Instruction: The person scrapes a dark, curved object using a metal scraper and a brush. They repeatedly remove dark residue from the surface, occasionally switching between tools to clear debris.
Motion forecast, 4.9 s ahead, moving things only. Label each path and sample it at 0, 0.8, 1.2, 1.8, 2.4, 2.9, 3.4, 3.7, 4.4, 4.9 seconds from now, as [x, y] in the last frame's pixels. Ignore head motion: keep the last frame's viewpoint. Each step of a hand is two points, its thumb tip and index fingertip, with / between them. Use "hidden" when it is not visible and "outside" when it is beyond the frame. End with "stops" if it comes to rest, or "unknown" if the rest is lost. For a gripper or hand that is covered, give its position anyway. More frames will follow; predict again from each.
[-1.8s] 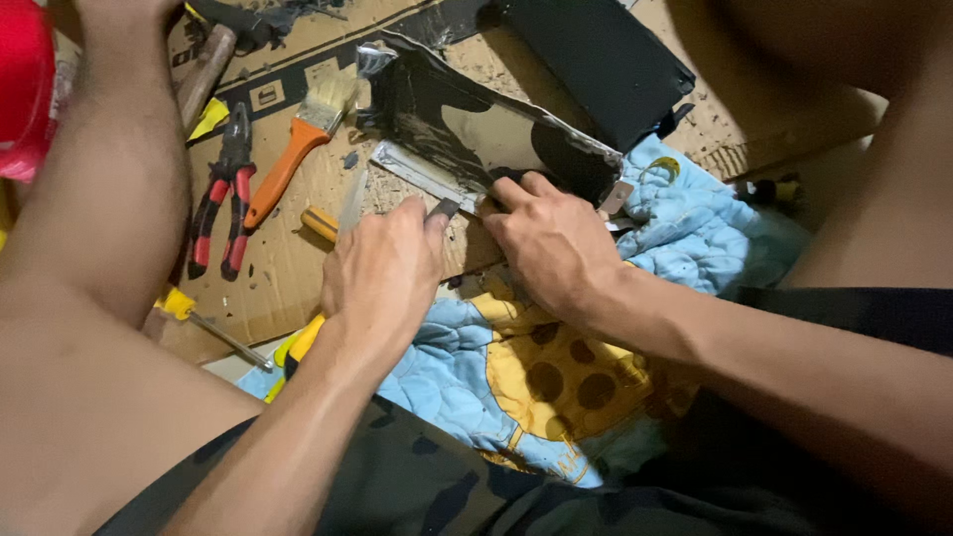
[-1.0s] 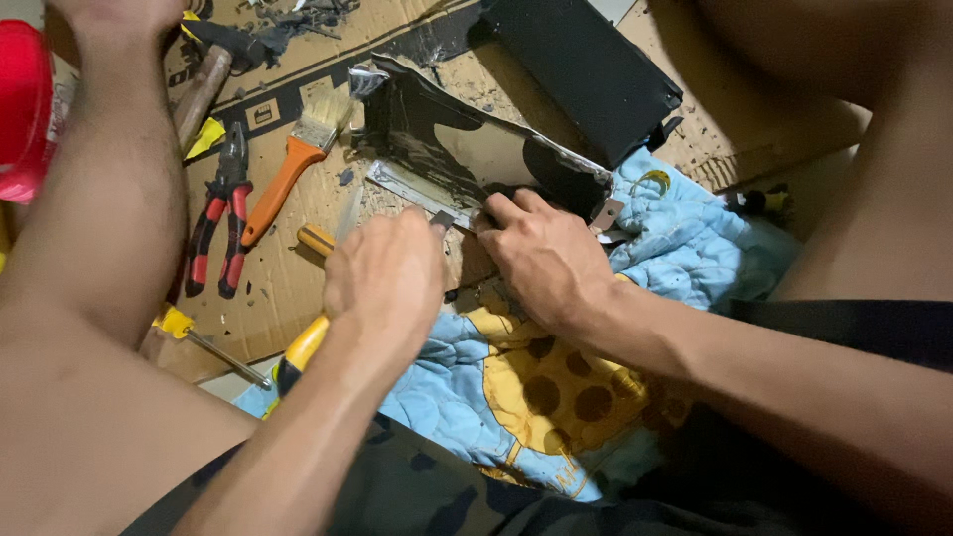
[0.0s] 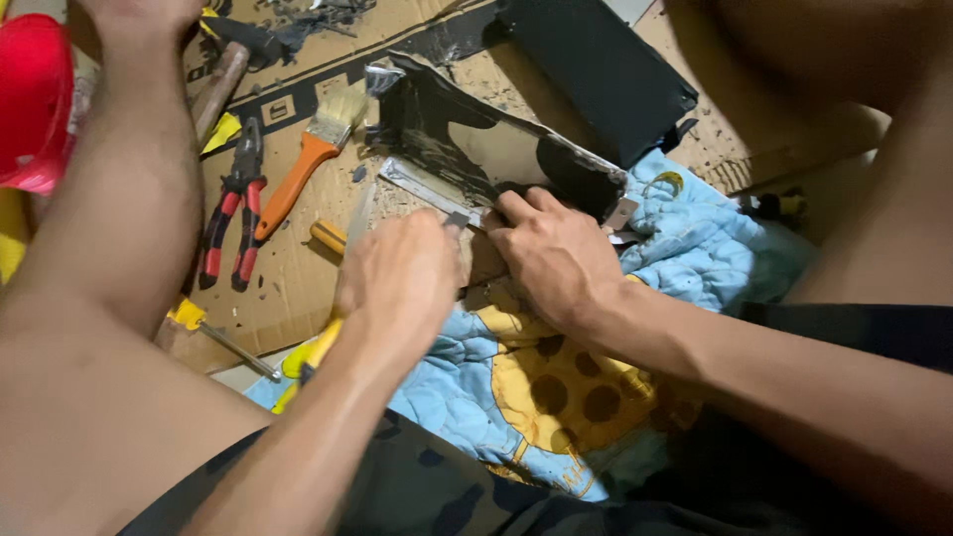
dark curved metal casing: [491, 150] [499, 153] [501, 155] [491, 154] [489, 155] [490, 155] [488, 157] [491, 154] [493, 175] [493, 164]
yellow and black utility knife: [323, 342] [407, 246] [446, 284] [393, 201] [393, 203] [395, 205] [396, 207] [413, 215] [410, 334] [410, 334]
yellow-handled metal scraper: [357, 226] [357, 226] [357, 226] [357, 226] [357, 226] [357, 226] [357, 226] [357, 226] [362, 283] [363, 220]
left hand: [459, 243]/[443, 265] [431, 246]/[430, 276] [463, 296]/[446, 289] [395, 214]/[381, 233] [402, 223]/[391, 241] [400, 225]/[391, 245] [404, 225]/[395, 240] [419, 239]/[408, 265] [389, 272]/[363, 271] [381, 196]/[366, 228]
right hand: [512, 251]/[516, 259] [495, 239]/[501, 238] [497, 241]/[502, 238] [504, 256]/[493, 233] [511, 259]/[501, 244] [506, 261]/[499, 244] [505, 258]/[494, 244] [506, 253]/[497, 238] [583, 193]/[586, 143] [601, 157]/[603, 129]

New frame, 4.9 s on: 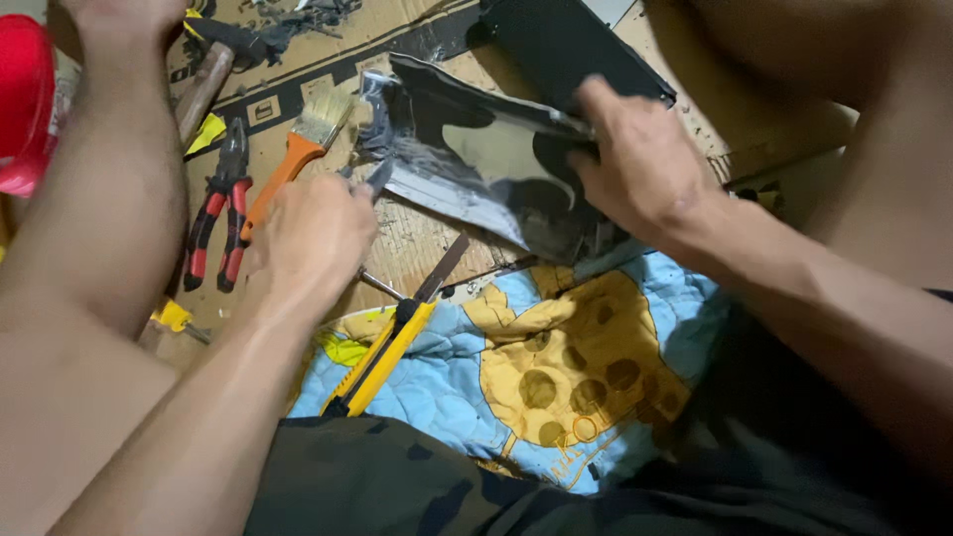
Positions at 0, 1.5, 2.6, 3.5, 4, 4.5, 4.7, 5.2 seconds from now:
dark curved metal casing: [479, 161] [476, 155] [477, 127] [472, 129] stops
yellow-handled metal scraper: [350, 216] [364, 236] [388, 269] [338, 172] [361, 133] [377, 121] [366, 114] [368, 125]
left hand: [368, 192]/[353, 225] [406, 227]/[392, 266] [470, 237]/[440, 269] [431, 172]/[396, 206] [441, 187]/[409, 202] [442, 208]/[424, 198] [448, 196]/[419, 196] [445, 200]/[419, 199]
right hand: [586, 153]/[587, 125] [579, 156]/[566, 141] [581, 155]/[551, 115] [591, 162]/[551, 133] stops

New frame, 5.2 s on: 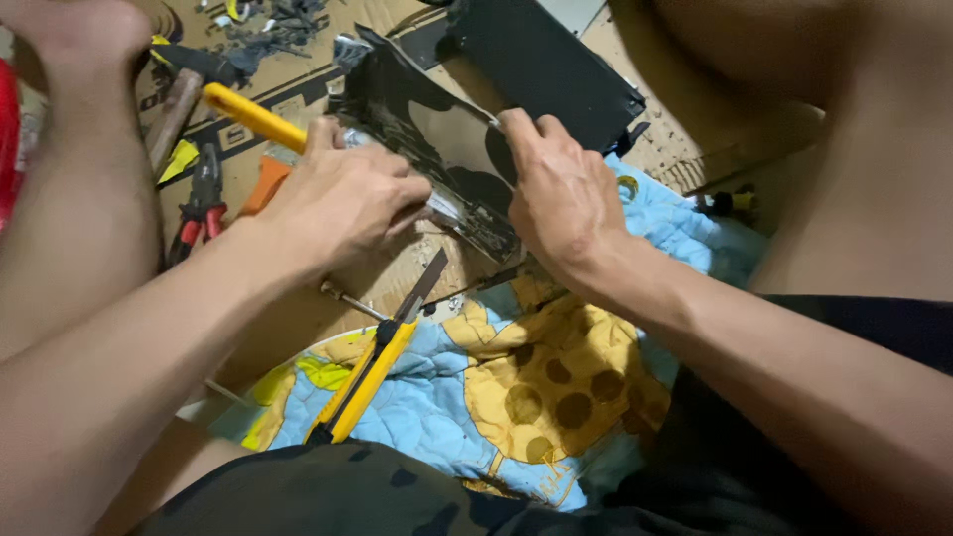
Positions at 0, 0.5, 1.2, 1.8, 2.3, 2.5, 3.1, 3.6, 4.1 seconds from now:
dark curved metal casing: [438, 146] [441, 151] [438, 145] [438, 147] [437, 146] [437, 147] [464, 131] [424, 161] [396, 224]
yellow-handled metal scraper: [328, 152] [320, 151] [313, 154] [313, 158] [301, 175] [303, 173] [287, 259] hidden hidden
left hand: [420, 216]/[394, 217] [413, 209]/[398, 202] [406, 209]/[395, 204] [406, 208]/[392, 202] [427, 200]/[368, 234] [424, 208]/[358, 241] [388, 181]/[370, 218] [400, 235]/[375, 233] [333, 219]/[323, 199]
right hand: [556, 178]/[516, 144] [546, 173]/[512, 131] [545, 178]/[508, 130] [549, 182]/[509, 135] [553, 176]/[514, 139] [541, 182]/[515, 143] [563, 160]/[536, 105] [425, 234]/[441, 211] [510, 224]/[498, 215]

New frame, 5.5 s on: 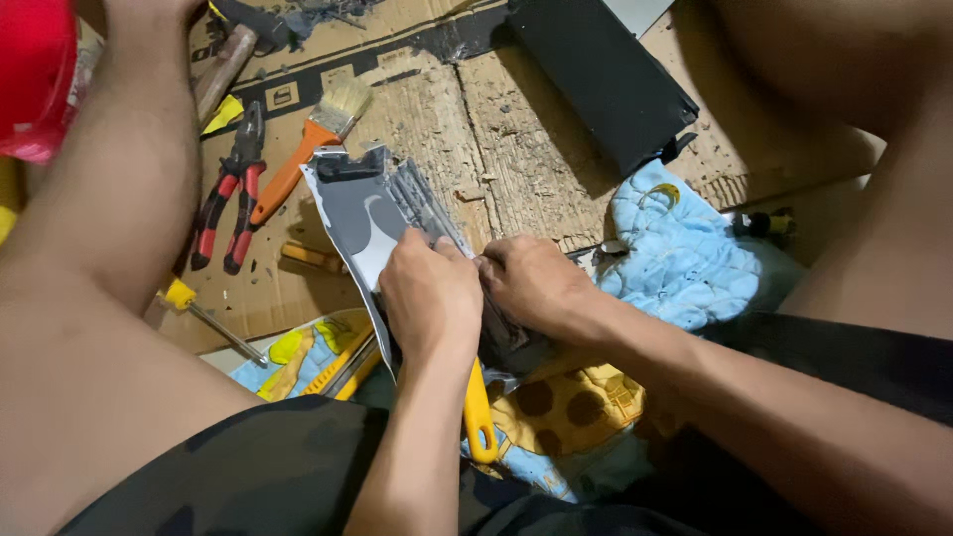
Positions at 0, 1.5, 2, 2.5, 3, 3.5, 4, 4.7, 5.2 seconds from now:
yellow-handled metal scraper: [460, 335] [451, 334] [452, 332] [457, 341] [460, 351] [459, 349] [458, 353] [469, 373] [466, 385]
left hand: [438, 243]/[432, 243] [444, 233]/[444, 231] [440, 233]/[441, 231] [442, 242]/[443, 244] [447, 248]/[447, 247] [453, 243]/[455, 247] [451, 248]/[454, 249] [462, 261]/[463, 256] [462, 268]/[464, 271]

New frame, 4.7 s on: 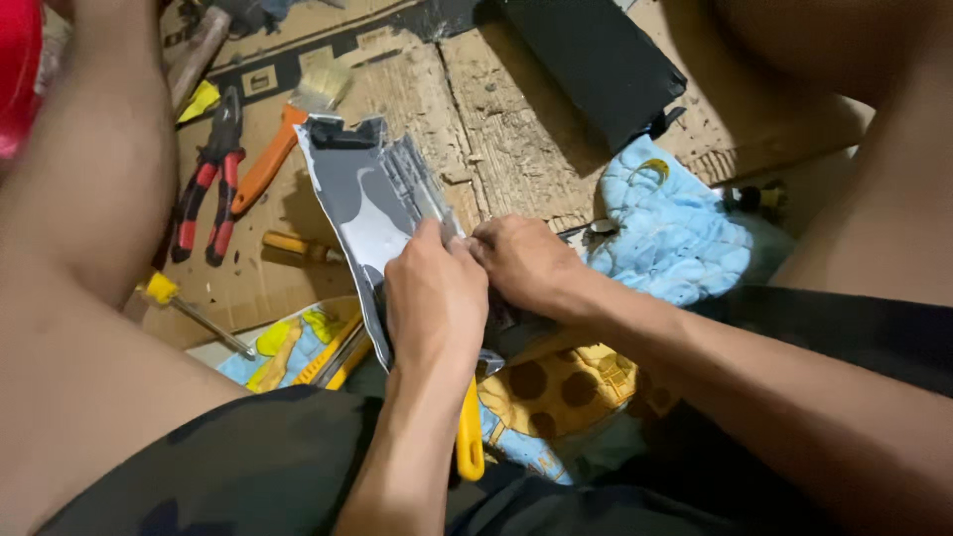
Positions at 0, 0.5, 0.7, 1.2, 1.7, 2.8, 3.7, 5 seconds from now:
dark curved metal casing: [395, 231] [396, 236] [395, 236] [382, 217] [437, 205] [478, 104] [489, 141] [488, 148]
yellow-handled metal scraper: [460, 357] [458, 369] [455, 367] [445, 327] [318, 144] hidden [355, 249] [359, 279]
left hand: [450, 244]/[451, 240] [450, 251]/[453, 255] [447, 246]/[452, 245] [439, 211]/[451, 216] [365, 144]/[325, 135] [427, 182]/[423, 196] [451, 199]/[426, 219] [458, 215]/[442, 228]
right hand: [469, 245]/[472, 259] [466, 247]/[473, 265] [470, 244]/[478, 261] [474, 256]/[468, 235] [460, 140]/[453, 163] [493, 132]/[512, 107] [593, 152]/[525, 69] [586, 155]/[521, 85]

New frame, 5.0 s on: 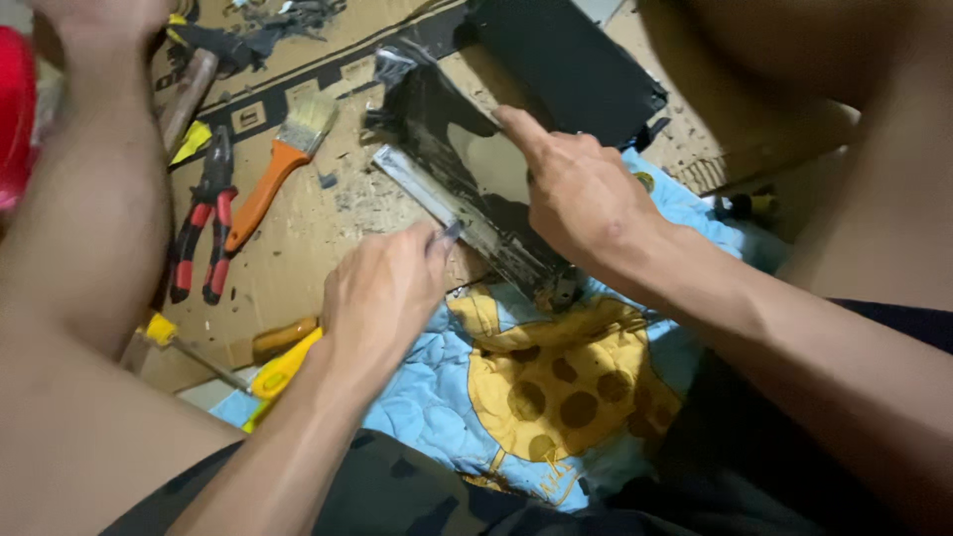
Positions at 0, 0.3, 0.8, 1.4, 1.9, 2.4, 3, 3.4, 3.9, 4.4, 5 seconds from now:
yellow-handled metal scraper: [350, 313] [357, 328] [365, 321] [321, 272] [320, 230] [315, 227] [317, 215] [337, 269] [333, 280] [335, 278] [339, 288]
left hand: [444, 243]/[430, 255] [448, 258]/[444, 268] [463, 252]/[451, 285] [410, 216]/[401, 250] [446, 217]/[398, 246] [446, 213]/[396, 236] [444, 218]/[387, 240] [459, 229]/[427, 252] [446, 217]/[408, 247] [446, 222]/[407, 252] [445, 231]/[424, 255]
right hand: [566, 177]/[498, 111] [566, 177]/[494, 111] [567, 171]/[497, 118] [576, 174]/[500, 112] [583, 182]/[494, 108] [564, 183]/[494, 109] [570, 180]/[496, 109] [571, 177]/[497, 106] [571, 171]/[498, 102] [562, 176]/[502, 106] [531, 183]/[532, 126]

